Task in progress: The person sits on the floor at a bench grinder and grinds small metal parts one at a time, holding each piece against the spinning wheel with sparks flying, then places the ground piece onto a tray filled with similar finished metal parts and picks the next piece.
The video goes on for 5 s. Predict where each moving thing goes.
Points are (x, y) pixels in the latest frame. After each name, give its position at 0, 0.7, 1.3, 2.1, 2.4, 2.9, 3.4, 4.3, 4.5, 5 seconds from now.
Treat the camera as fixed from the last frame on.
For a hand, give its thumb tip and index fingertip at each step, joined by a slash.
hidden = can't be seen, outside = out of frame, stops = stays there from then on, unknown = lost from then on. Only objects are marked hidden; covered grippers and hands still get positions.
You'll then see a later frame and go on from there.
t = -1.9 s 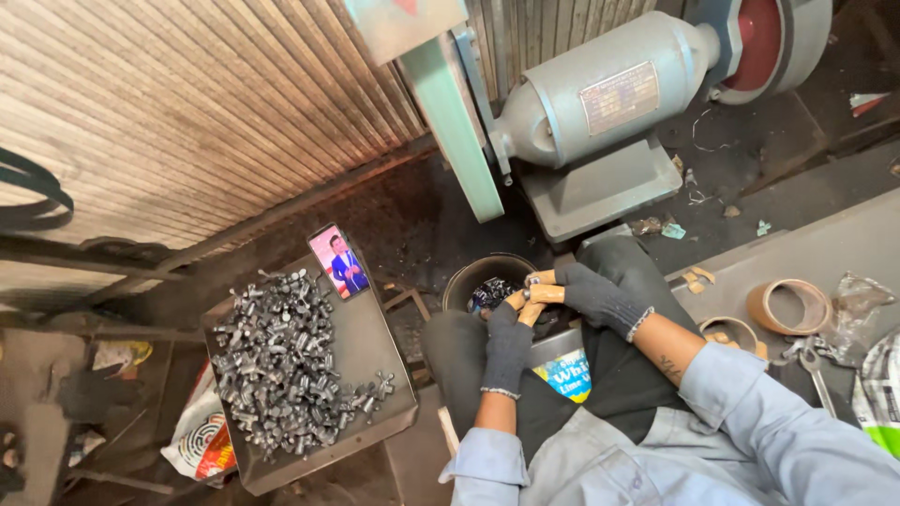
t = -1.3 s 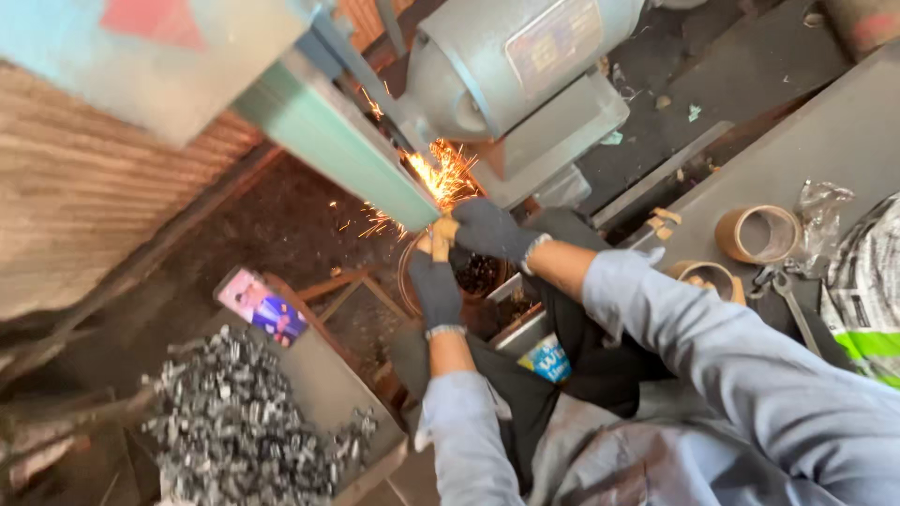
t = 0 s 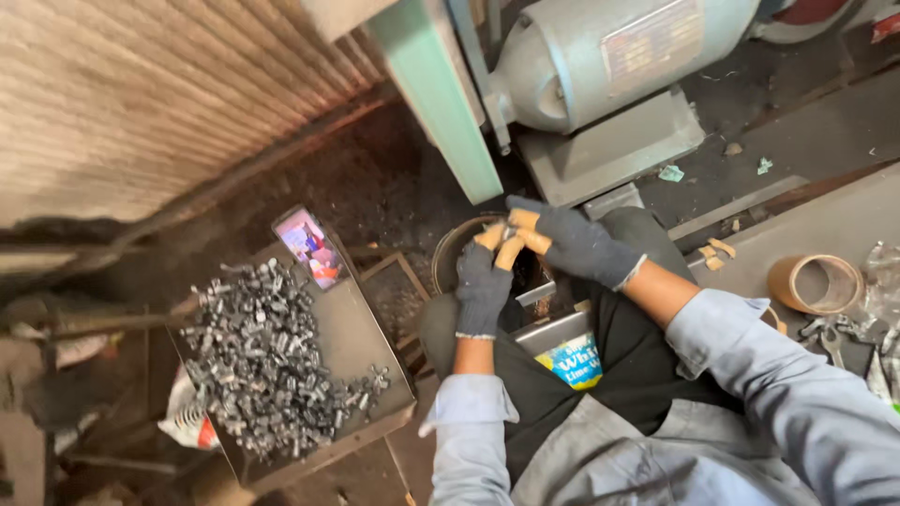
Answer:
small metal part: (508, 231) (511, 196) (519, 238) (507, 190) (508, 222) hidden hidden hidden hidden hidden
small metal part: hidden hidden hidden hidden hidden hidden (526, 276) (492, 208) (496, 213) (489, 215)
left hand: (515, 238)/(499, 220) (507, 206)/(513, 202) (515, 247)/(518, 237) (507, 197)/(515, 209) (460, 270)/(448, 258) (399, 336)/(379, 330) (545, 293)/(539, 279) (495, 229)/(493, 216) stops
right hand: (521, 230)/(515, 219) (520, 200)/(518, 200) (530, 243)/(525, 252) (517, 191)/(515, 198) (531, 225)/(541, 201) (508, 337)/(501, 315) (538, 278)/(523, 276) (504, 221)/(498, 217) (507, 223)/(497, 218) (499, 220)/(496, 219)

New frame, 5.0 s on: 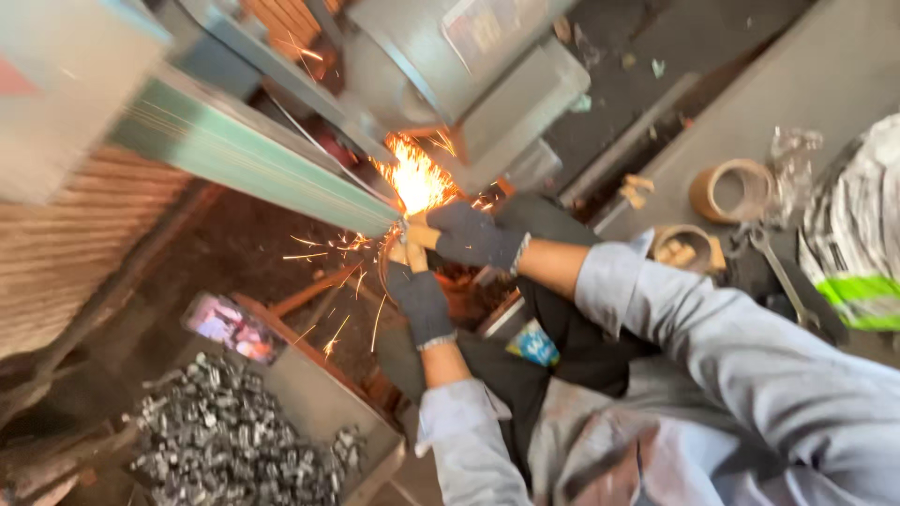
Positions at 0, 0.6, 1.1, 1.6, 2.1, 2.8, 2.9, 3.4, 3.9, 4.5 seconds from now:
small metal part: (402, 228) (436, 269) (398, 218) (426, 213) (412, 201) (438, 203) (455, 240) (408, 214) (416, 193) hidden
left hand: (412, 243)/(409, 230) (446, 277)/(431, 263) (407, 226)/(412, 218) (431, 230)/(414, 216) (416, 215)/(426, 209) (447, 221)/(431, 206) (459, 243)/(432, 225) (412, 231)/(423, 230) (416, 209)/(426, 211) (355, 404)/(336, 397)
right hand: (412, 234)/(411, 230) (455, 283)/(436, 266) (406, 217)/(420, 216) (433, 218)/(421, 201) (422, 206)/(420, 203) (450, 201)/(450, 211) (461, 228)/(462, 236) (416, 220)/(433, 233) (425, 198)/(426, 202) (461, 287)/(451, 261)

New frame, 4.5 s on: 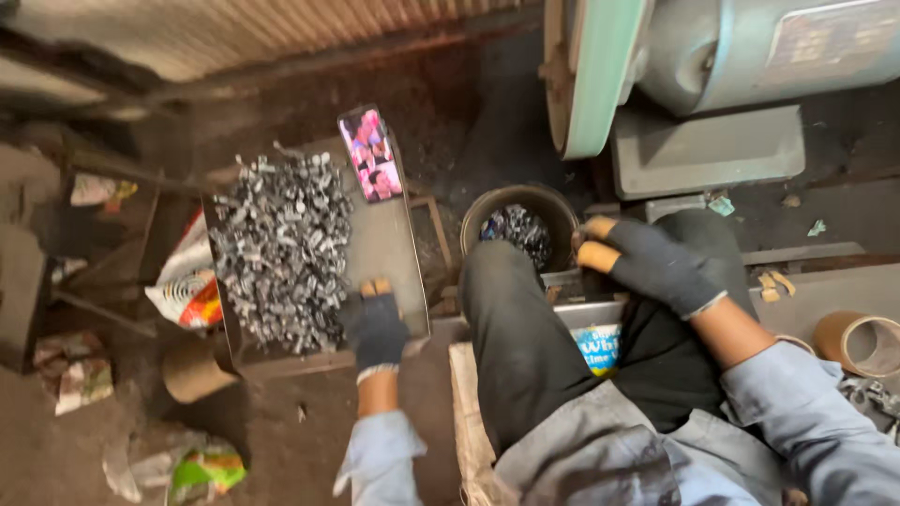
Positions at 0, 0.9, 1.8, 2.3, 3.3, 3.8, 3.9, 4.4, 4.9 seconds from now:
small metal part: hidden (589, 256) (562, 179) (561, 177) (578, 166) (594, 167) (600, 169) (588, 203) (575, 175)
left hand: (404, 292)/(393, 275) (591, 273)/(585, 252) (557, 199)/(559, 188) (564, 188)/(569, 181) (570, 178)/(579, 179) (591, 178)/(597, 177) (599, 186)/(599, 183) (581, 212)/(585, 200) (567, 185)/(572, 192)
right hand: (581, 257)/(581, 234) (608, 262)/(594, 257) (574, 191)/(571, 191) (572, 182)/(572, 186) (590, 173)/(584, 172) (609, 174)/(602, 176) (616, 179)/(606, 184) (603, 207)/(591, 217) (591, 180)/(583, 188)

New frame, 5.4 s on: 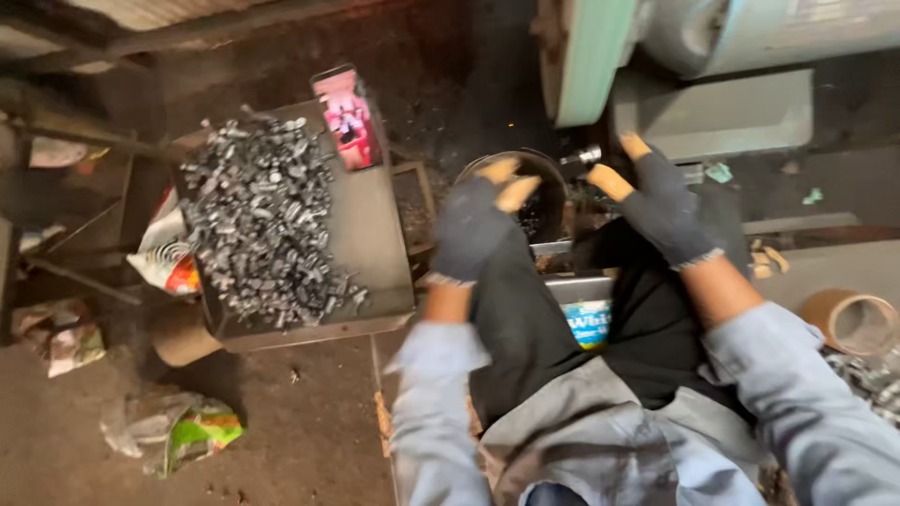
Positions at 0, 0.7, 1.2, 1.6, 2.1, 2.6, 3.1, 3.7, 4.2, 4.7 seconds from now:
small metal part: hidden hidden (547, 211) (576, 204) (548, 146) (571, 144) (577, 130) (585, 135) (594, 133) (577, 179)
left hand: (513, 194)/(505, 178) (359, 248)/(357, 239) (534, 228)/(517, 204) (579, 222)/(579, 207) (551, 160)/(556, 152) (560, 162)/(564, 148) (571, 151)/(579, 143) (574, 150)/(583, 148) (587, 141)/(595, 142) (568, 183)/(572, 182)
right hand: (597, 176)/(614, 151) (550, 283)/(549, 254) (566, 208)/(543, 215) (591, 211)/(575, 205) (559, 150)/(564, 160) (591, 155)/(573, 149) (584, 144)/(581, 139) (590, 147)/(582, 144) (607, 142)/(601, 143) (595, 187)/(584, 192)

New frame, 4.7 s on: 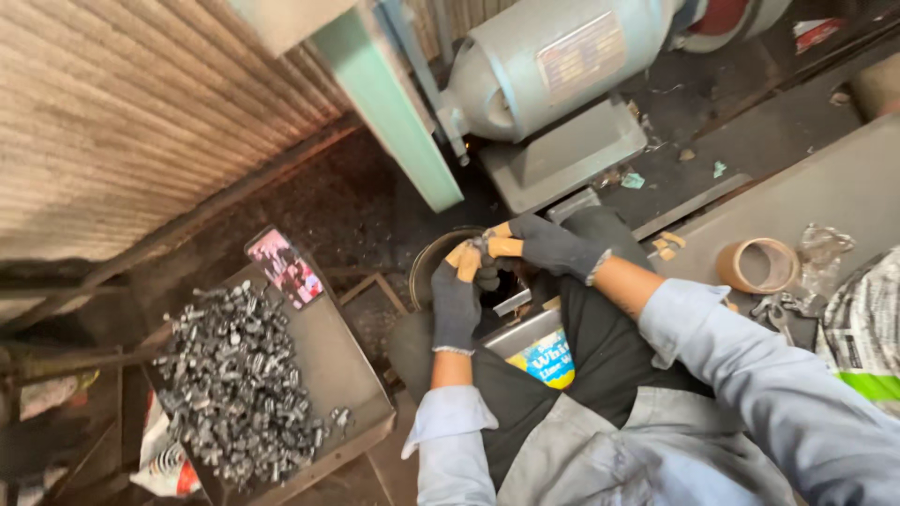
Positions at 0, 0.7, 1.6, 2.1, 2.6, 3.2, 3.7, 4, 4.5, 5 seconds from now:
small metal part: (480, 243) (473, 203) hidden hidden hidden hidden hidden hidden hidden hidden
small metal part: hidden hidden (411, 302) (473, 251) (455, 225) (459, 218) (468, 205) (474, 237) (464, 208) (488, 207)
left hand: (474, 248)/(480, 246) (472, 211)/(481, 219) (412, 315)/(394, 304) (486, 264)/(486, 254) (457, 242)/(462, 233) (459, 228)/(461, 219) (473, 213)/(478, 211) (484, 245)/(474, 234) (458, 218)/(468, 212) (494, 227)/(483, 214)
right hand: (492, 244)/(488, 251) (483, 204)/(481, 209) (466, 307)/(458, 302) (486, 256)/(481, 255) (457, 226)/(460, 226) (463, 221)/(465, 221) (475, 207)/(479, 208) (488, 236)/(479, 212) (469, 211)/(470, 212) (499, 210)/(492, 216)

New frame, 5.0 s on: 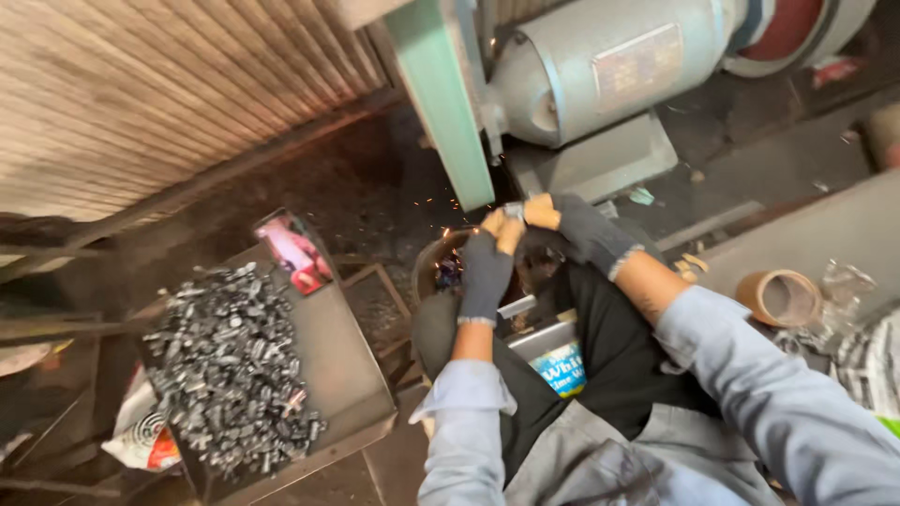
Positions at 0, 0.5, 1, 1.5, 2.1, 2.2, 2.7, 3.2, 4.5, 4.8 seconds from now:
small metal part: (513, 209) (497, 226) (495, 204) hidden hidden hidden hidden hidden hidden hidden
small metal part: hidden hidden hidden hidden hidden hidden (517, 281) (478, 218) (502, 257) (498, 271)
left hand: (517, 230)/(505, 216) (494, 243)/(493, 234) (496, 212)/(503, 213) (362, 322)/(358, 318) (326, 355)/(322, 346) (365, 337)/(347, 327) (532, 294)/(517, 284) (482, 228)/(485, 218) (318, 278)/(307, 276) (377, 248)/(364, 235)
right hand: (526, 214)/(518, 220) (506, 230)/(506, 244) (506, 205)/(501, 210) (521, 263)/(520, 241) (520, 336)/(514, 314) (508, 336)/(498, 309) (527, 279)/(515, 280) (480, 220)/(485, 222) (514, 264)/(507, 261) (507, 277)/(502, 258)

